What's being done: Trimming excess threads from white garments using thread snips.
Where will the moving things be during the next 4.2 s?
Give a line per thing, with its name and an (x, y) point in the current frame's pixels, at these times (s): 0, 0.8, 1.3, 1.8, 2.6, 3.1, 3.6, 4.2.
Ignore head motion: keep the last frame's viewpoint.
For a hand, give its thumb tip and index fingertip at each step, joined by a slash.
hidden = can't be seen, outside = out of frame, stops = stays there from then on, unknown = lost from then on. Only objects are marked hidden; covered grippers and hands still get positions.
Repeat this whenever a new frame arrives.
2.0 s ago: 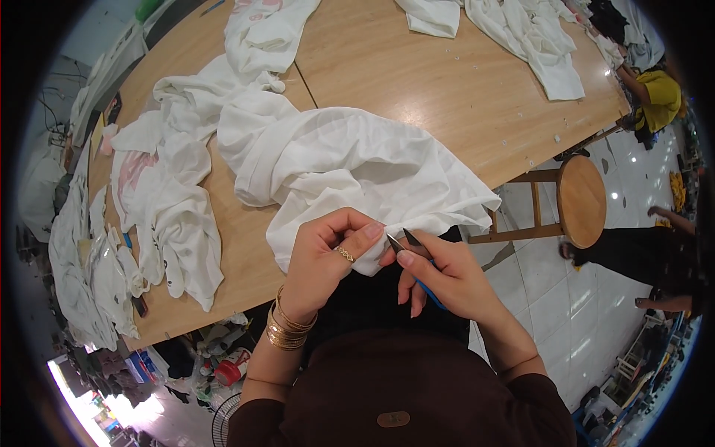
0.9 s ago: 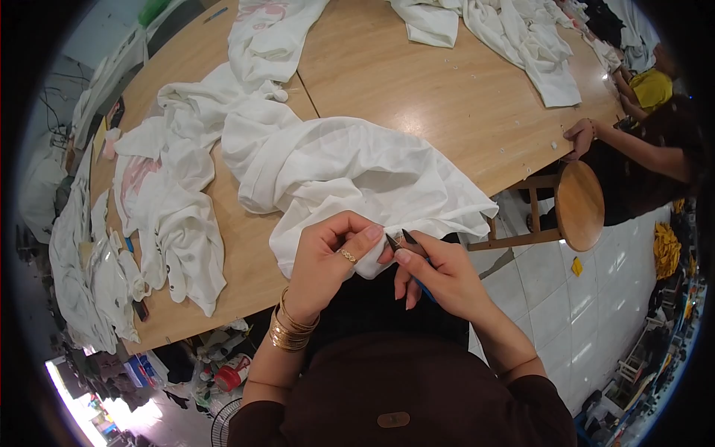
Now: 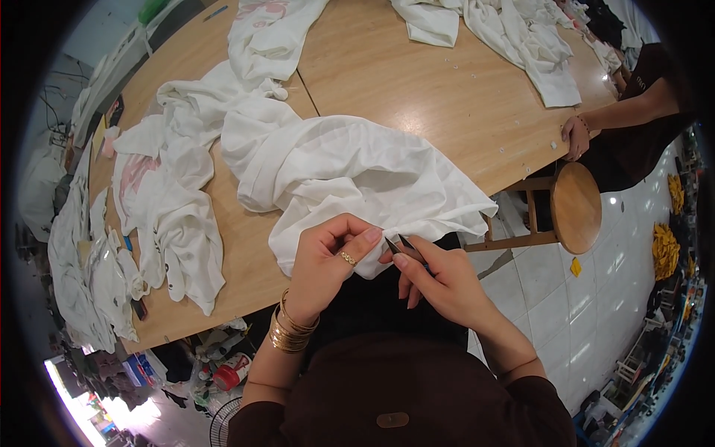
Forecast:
white garment: (356, 185) (357, 186) (355, 179) (392, 181) (405, 179) (401, 177) (401, 172) (403, 181)
blue-handled thread snips: (411, 261) (413, 253) (416, 262) (401, 257) (469, 221) (452, 214) (446, 218) (438, 223)
right hand: (399, 259)/(387, 257) (400, 253)/(392, 242) (403, 231)/(387, 255) (382, 227)/(380, 255) (452, 202)/(443, 243) (429, 212)/(430, 222) (392, 226)/(392, 213) (412, 232)/(417, 225)

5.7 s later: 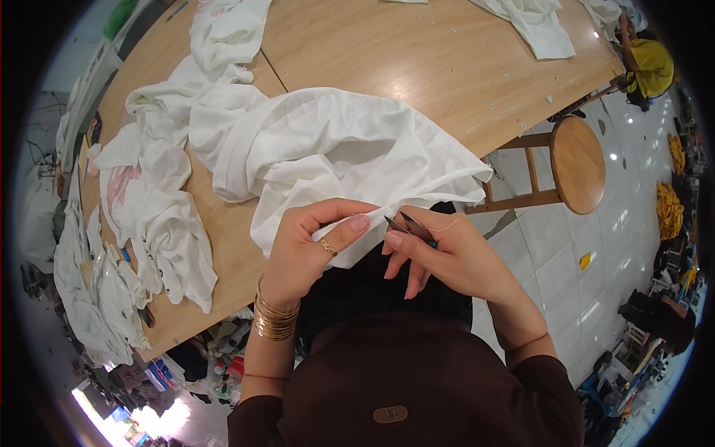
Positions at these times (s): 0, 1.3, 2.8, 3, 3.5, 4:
blue-handled thread snips: (416, 231) (415, 233) (418, 236) (418, 235) (421, 245) (426, 253)
right hand: (392, 236)/(393, 247) (390, 237)/(391, 247) (390, 234)/(391, 251) (390, 234)/(391, 251) (390, 234)/(395, 254) (402, 230)/(409, 264)

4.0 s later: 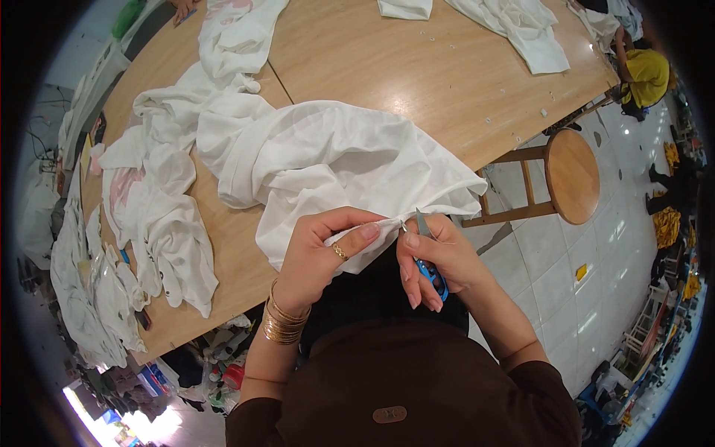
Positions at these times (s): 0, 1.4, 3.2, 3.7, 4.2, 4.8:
white garment: (340, 173) (339, 172) (354, 166) (366, 167) (362, 174) (340, 172)
blue-handled thread snips: (425, 257) (418, 245) outside hidden hidden (439, 207)
left hand: (373, 229)/(383, 223) (370, 229)/(379, 221) (372, 221)/(375, 216) (360, 217)/(363, 212) (352, 223)/(354, 219) (375, 228)/(376, 222)
right hand: (403, 235)/(408, 268) (388, 238)/(399, 265) outside unknown

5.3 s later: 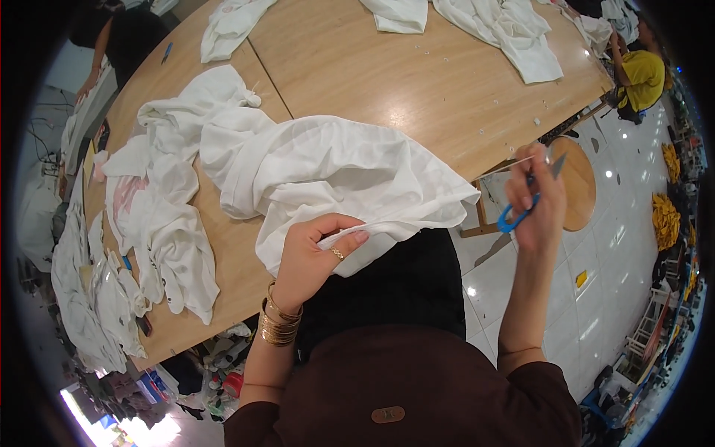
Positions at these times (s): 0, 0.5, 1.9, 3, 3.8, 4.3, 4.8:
blue-handled thread snips: (527, 199) (616, 220) (445, 231) (406, 276) (403, 270) (415, 259) hidden
left hand: (362, 236)/(359, 231) (360, 250)/(355, 243) (366, 245)/(363, 237) (346, 264)/(355, 261) (354, 262)/(351, 259) (357, 261)/(352, 258) (340, 235)/(332, 227)
right hand: (535, 149)/(525, 159) (646, 182)/(638, 178) (427, 226)/(419, 213) (392, 286)/(405, 271) (387, 277)/(401, 263) (386, 260)/(394, 248) (546, 341)/(545, 338)

